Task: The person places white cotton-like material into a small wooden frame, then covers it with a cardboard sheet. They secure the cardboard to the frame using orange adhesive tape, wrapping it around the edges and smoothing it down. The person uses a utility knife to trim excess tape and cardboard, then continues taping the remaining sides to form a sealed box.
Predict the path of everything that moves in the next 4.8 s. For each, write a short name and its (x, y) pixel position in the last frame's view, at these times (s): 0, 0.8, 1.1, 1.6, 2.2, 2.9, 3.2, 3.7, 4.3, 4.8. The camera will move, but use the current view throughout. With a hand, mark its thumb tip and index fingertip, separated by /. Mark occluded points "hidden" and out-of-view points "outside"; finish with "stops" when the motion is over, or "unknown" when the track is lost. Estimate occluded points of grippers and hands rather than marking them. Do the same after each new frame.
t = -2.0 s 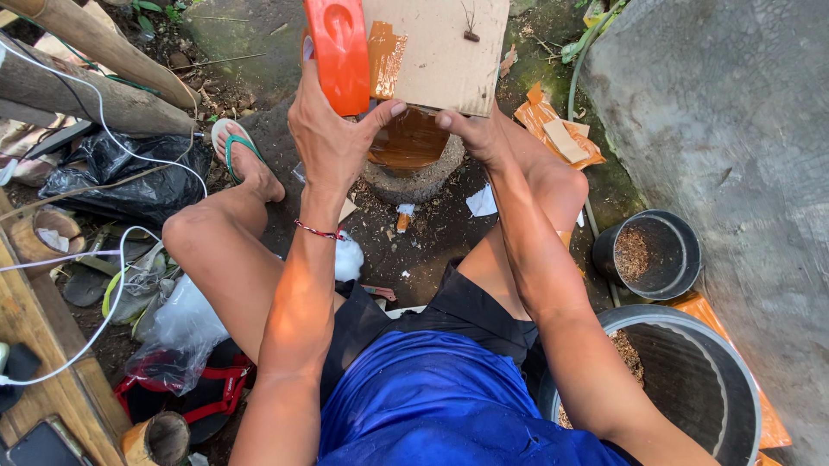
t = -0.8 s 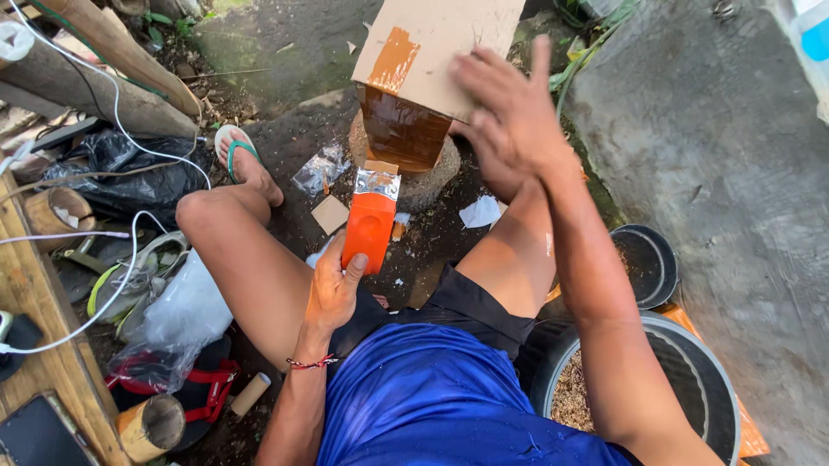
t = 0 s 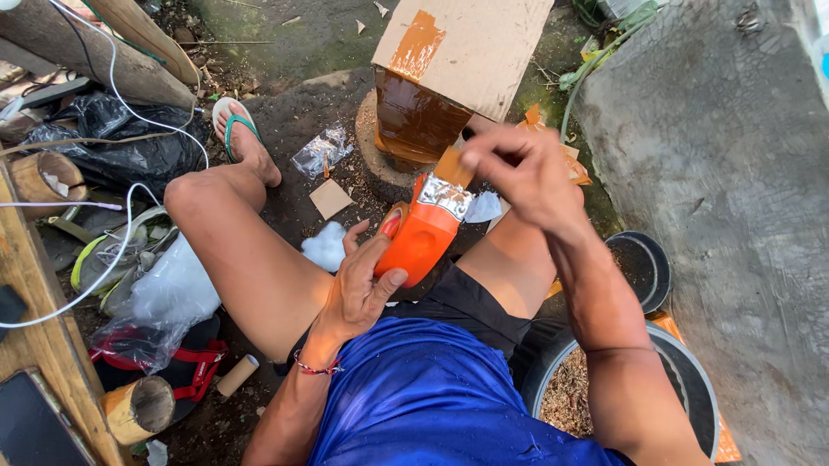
orange tape dispenser: (422, 236) (425, 164) (421, 165) (406, 181) (373, 207) (383, 3) (380, 33) (394, 75) (377, 228) (423, 244)
box wrapped in orange tape: (420, 116) (420, 116) (399, 108) (410, 114) (412, 110) (423, 125) (430, 122) (439, 140) stops
cardboard sheet: (466, 45) (466, 45) (459, 32) (446, 54) (468, 21) (460, 0) (445, 9) (430, 25) (426, 35) (426, 35)
left hand: (404, 273)/(396, 254) (411, 184)/(419, 183) (407, 189)/(414, 188) (401, 192)/(398, 194) (377, 201)/(357, 219) (416, 20)/(418, 9) (426, 46)/(423, 34) (434, 80)/(426, 80) (365, 256)/(372, 233) (401, 282)/(390, 264)
right hand: (473, 154)/(471, 154) (486, 73)/outside (463, 128)/(447, 31) (459, 145)/(454, 35) (441, 96)/(459, 28) (480, 124)/(487, 52) (477, 97)/(487, 31) (457, 116)/(469, 52) (505, 129)/(503, 95) (464, 181)/(457, 186)

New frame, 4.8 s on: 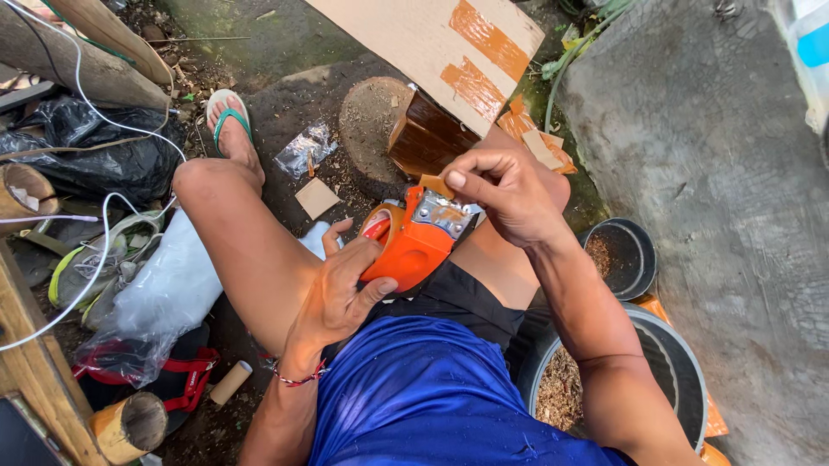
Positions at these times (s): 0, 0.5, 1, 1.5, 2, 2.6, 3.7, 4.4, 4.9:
orange tape dispenser: (414, 243) (384, 200) (381, 194) (391, 173) (392, 172) (327, 84) (414, 253) (432, 196) (440, 153)
box wrapped in orange tape: (431, 136) (431, 136) (455, 120) (437, 137) (420, 137) (419, 133) (431, 116) stops
cardboard sheet: (421, 36) (421, 36) (394, 17) (408, 67) (416, 55) (415, 49) (384, 11) stops
left hand: (395, 282)/(382, 264) (370, 228)/(367, 219) (364, 219)/(367, 211) (386, 191)/(382, 195) (391, 191)/(375, 203) (348, 97)/(356, 85) (395, 292)/(390, 267) (416, 227)/(410, 209) (427, 172)/(425, 177)
right hand: (453, 178)/(447, 182) (515, 12)/(519, 21) (461, 117)/(469, 9) (438, 158)/(440, 47) (419, 131)/(443, 50) (426, 127)/(441, 44) (482, 203)/(440, 197) (523, 49)/(523, 52) (512, 17)/outside

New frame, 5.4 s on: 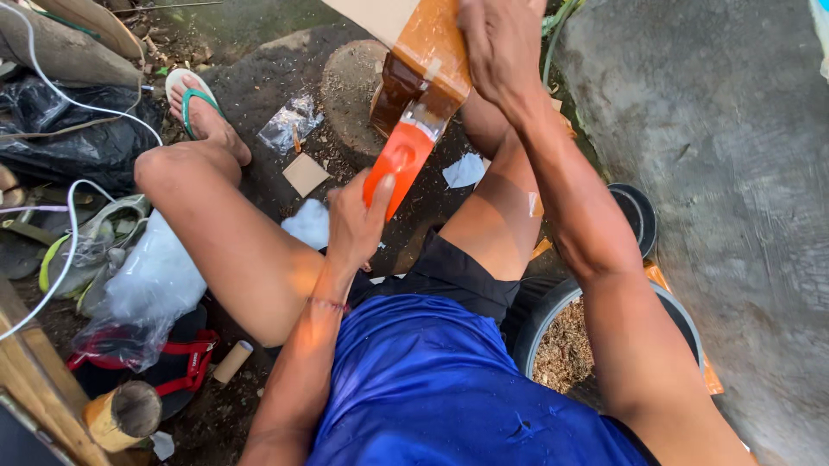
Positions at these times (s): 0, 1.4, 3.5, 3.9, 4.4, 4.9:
orange tape dispenser: (400, 159) (360, 217) stops
box wrapped in orange tape: hidden (417, 89) hidden (449, 69) (467, 65) (456, 150)
pink utility knife: hidden hidden hidden hidden (252, 261) (246, 201)
left hand: (391, 177)/(387, 185) (442, 197)/(420, 167) (310, 252)/(304, 254) (304, 256)/(298, 259) (253, 249)/(249, 253) (238, 212)/(220, 191)

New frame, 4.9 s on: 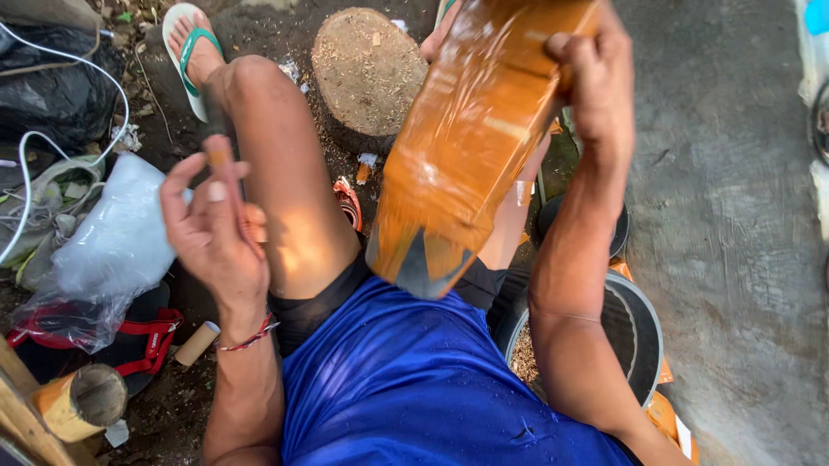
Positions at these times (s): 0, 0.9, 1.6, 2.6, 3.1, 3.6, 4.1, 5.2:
box wrapped in orange tape: (473, 136) (457, 203) (452, 207) (463, 218) (465, 213) (460, 209) (454, 202) (456, 191)
cardboard sheet: hidden (434, 29) (438, 36) (463, 55) (461, 53) (473, 55) (464, 55) (474, 43)
pink utility knife: (228, 175) (488, 115) (472, 104) (494, 106) (483, 107) (465, 115) (442, 102) (426, 70)
left hand: (218, 186)/(198, 161) (473, 136)/(466, 111) (468, 134)/(467, 126) (492, 128)/(454, 136) (479, 125)/(440, 137) (463, 130)/(429, 141) (444, 117)/(414, 129) (432, 87)/(400, 93)
right hand: (563, 39)/(560, 21) (496, 106)/(518, 80) (491, 116)/(519, 80) (492, 126)/(519, 84) (495, 131)/(524, 89) (501, 133)/(529, 92) (494, 130)/(526, 87) (505, 134)/(533, 96)

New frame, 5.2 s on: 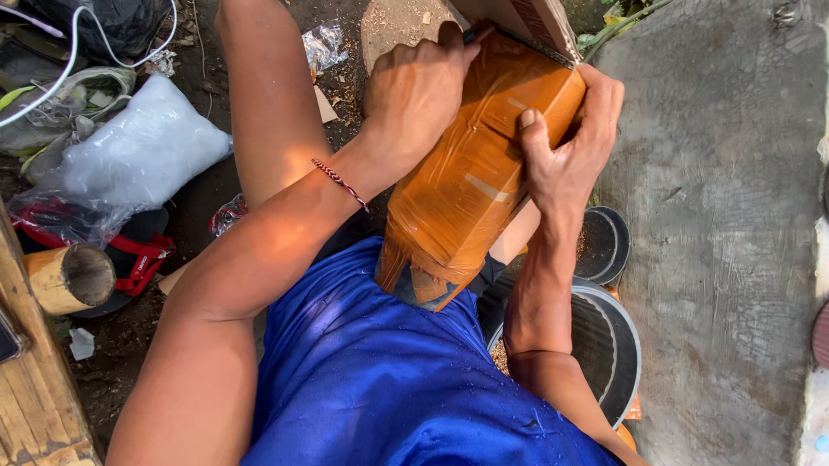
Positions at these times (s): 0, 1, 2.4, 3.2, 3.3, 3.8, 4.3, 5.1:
box wrapped in orange tape: (477, 162) (478, 168) (475, 168) (498, 176) (500, 175) (505, 190) (502, 196) (502, 181)
cardboard sheet: (525, 22) (552, 34) (394, 37) (324, 104) stops
pink utility knife: (474, 35) (486, 46) (424, 111) (491, 98) (505, 92) (540, 101) (543, 82) (510, 95)
left hand: (477, 53)/(444, 54) (483, 68)/(454, 72) (422, 116)/(453, 119) (479, 119)/(469, 125) (490, 118)/(475, 127) (533, 114)/(503, 122) (542, 96)/(508, 107) (508, 105)/(476, 119)
right hand: (537, 114)/(571, 81) (564, 65)/(562, 89) (556, 66)/outside (547, 88)/(586, 72) (553, 90)/(589, 74) (554, 94)/(589, 73) (549, 102)/(586, 79) (545, 103)/(587, 76)

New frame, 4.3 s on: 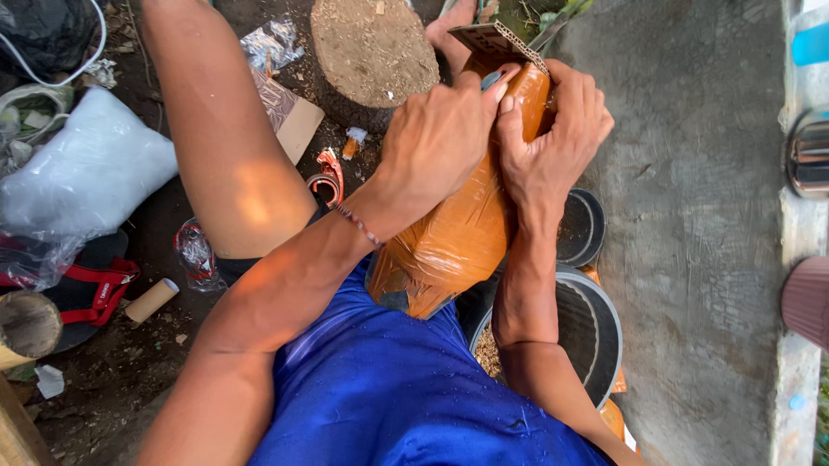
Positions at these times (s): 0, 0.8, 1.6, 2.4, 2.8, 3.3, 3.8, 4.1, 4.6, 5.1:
orange tape dispenser: (326, 181) (326, 181) (326, 181) (326, 181) (326, 181) (326, 181) (337, 155) (329, 164) (341, 110) (392, 188)
box wrapped in orange tape: (466, 201) (466, 186) (455, 179) (483, 19) outside outside outside stops
pink utility knife: (499, 78) (470, 93) (443, 91) outside outside (286, 35) (280, 116) stops
left hand: (499, 92)/(467, 104) (466, 103)/(436, 118) (436, 99)/(414, 118) (445, 73)/outside outside (309, 15)/(306, 45) (359, 198)/(345, 192) (362, 195)/(347, 198) (324, 180)/(316, 136) (357, 244)/(350, 195)
right hand: (508, 96)/(544, 70) (504, 98)/(544, 67) (501, 95)/(542, 63) (496, 106)/(565, 9) (447, 37)/outside unknown

